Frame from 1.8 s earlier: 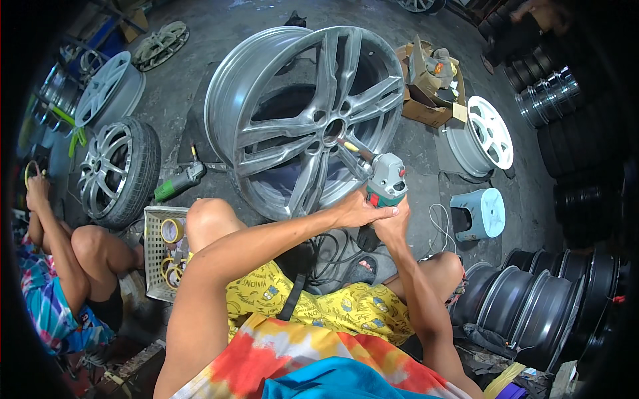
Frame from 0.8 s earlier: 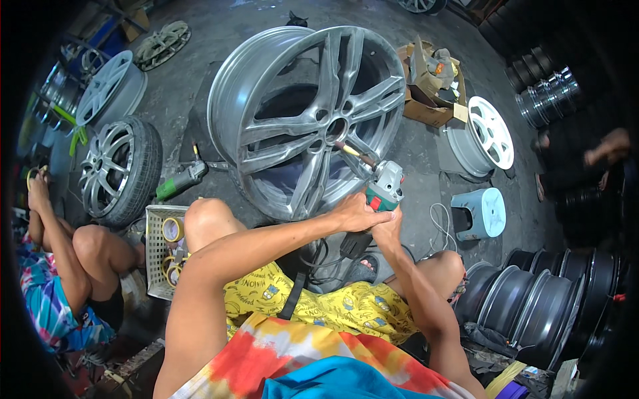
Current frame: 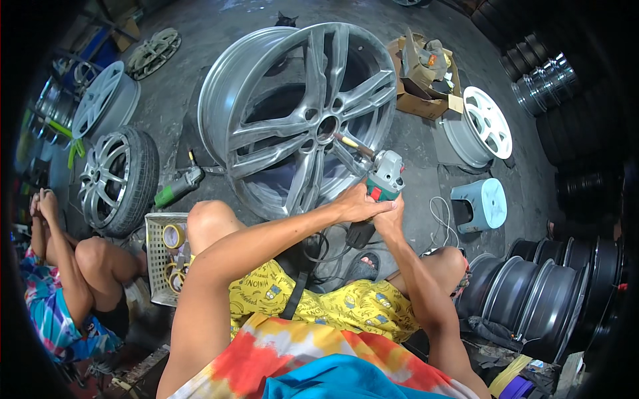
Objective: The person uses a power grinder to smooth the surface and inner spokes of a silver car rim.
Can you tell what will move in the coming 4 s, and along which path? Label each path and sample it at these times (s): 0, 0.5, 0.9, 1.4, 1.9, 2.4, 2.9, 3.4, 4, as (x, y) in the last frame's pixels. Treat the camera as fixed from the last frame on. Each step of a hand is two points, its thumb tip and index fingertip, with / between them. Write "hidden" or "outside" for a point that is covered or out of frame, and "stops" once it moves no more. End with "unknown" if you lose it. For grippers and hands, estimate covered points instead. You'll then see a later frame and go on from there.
left hand: (397, 205)/(378, 180) (390, 208)/(356, 191) (388, 203)/(355, 190) (393, 199)/(368, 184) (394, 198)/(381, 176) (395, 200)/(384, 178) (394, 198)/(383, 176) (392, 201)/(378, 180) (391, 203)/(380, 182)
right hand: (364, 195)/(380, 180) (363, 197)/(364, 193) (364, 194)/(362, 193) (367, 189)/(372, 181) (367, 186)/(388, 167) (368, 190)/(389, 171) (368, 189)/(389, 168) (364, 193)/(383, 172) (363, 194)/(383, 175)

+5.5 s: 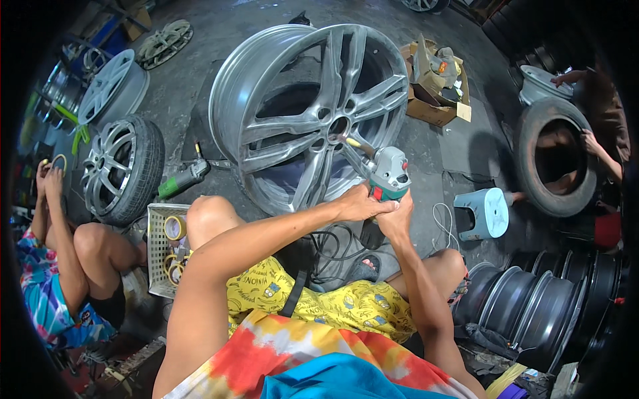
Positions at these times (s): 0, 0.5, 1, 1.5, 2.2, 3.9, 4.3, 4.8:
grey and teal power grinder: (387, 183) (388, 185) (388, 186) (386, 186) (392, 181) (382, 188) (390, 168) (386, 188)
left hand: (394, 205)/(386, 184) (396, 207)/(382, 196) (394, 209)/(380, 194) (394, 209)/(379, 198) (399, 201)/(389, 181) (386, 210)/(375, 190) (397, 191)/(380, 172) (391, 210)/(375, 191)
right hand: (370, 194)/(391, 178) (369, 198)/(386, 182) (369, 198)/(388, 183) (366, 200)/(384, 184) (374, 191)/(396, 172) (363, 199)/(384, 182) (370, 180)/(391, 162) (365, 199)/(385, 182)

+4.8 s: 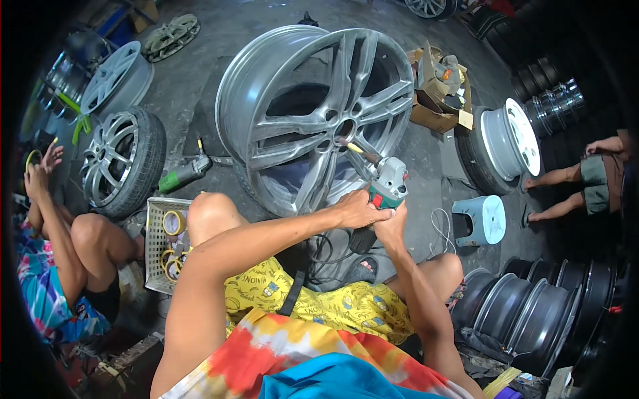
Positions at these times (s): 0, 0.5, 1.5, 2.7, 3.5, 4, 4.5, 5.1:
left hand: (392, 213)/(375, 193) (395, 211)/(384, 189) (391, 210)/(374, 195) (390, 200)/(360, 184) (386, 208)/(370, 202) (390, 200)/(382, 190) (395, 203)/(392, 185) (391, 205)/(380, 196)
right hand: (365, 201)/(386, 185) (369, 201)/(390, 184) (366, 201)/(384, 184) (367, 187)/(372, 182) (365, 196)/(388, 180) (372, 190)/(394, 175) (373, 191)/(394, 177) (368, 194)/(391, 180)

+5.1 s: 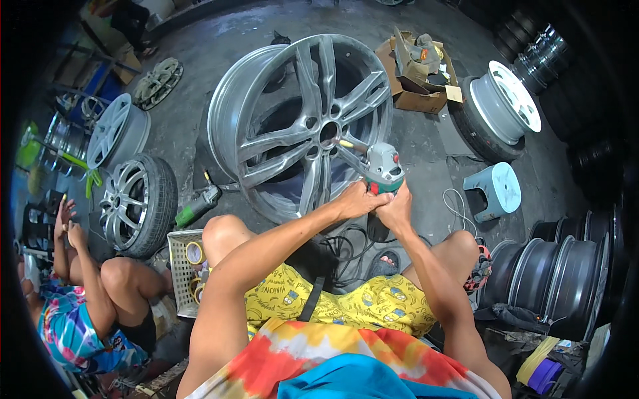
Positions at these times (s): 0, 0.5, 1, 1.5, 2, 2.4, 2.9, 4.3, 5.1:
grey and teal power grinder: (382, 177) (408, 181) (419, 173) (423, 170) (399, 178) (384, 165) (382, 174) (388, 175) (388, 175)
left hand: (391, 194)/(381, 189) (348, 225)/(329, 238) (281, 206)/(268, 221) (256, 186)/(238, 201) (249, 139)/(227, 152) (316, 148)/(293, 155) (394, 195)/(371, 185) (404, 192)/(388, 173) (402, 192)/(390, 171)
right hand: (368, 189)/(389, 170) (392, 185)/(396, 179) (398, 179)/(408, 168) (405, 176)/(408, 168) (384, 191)/(401, 168) (369, 175)/(389, 155) (366, 187)/(387, 166) stops

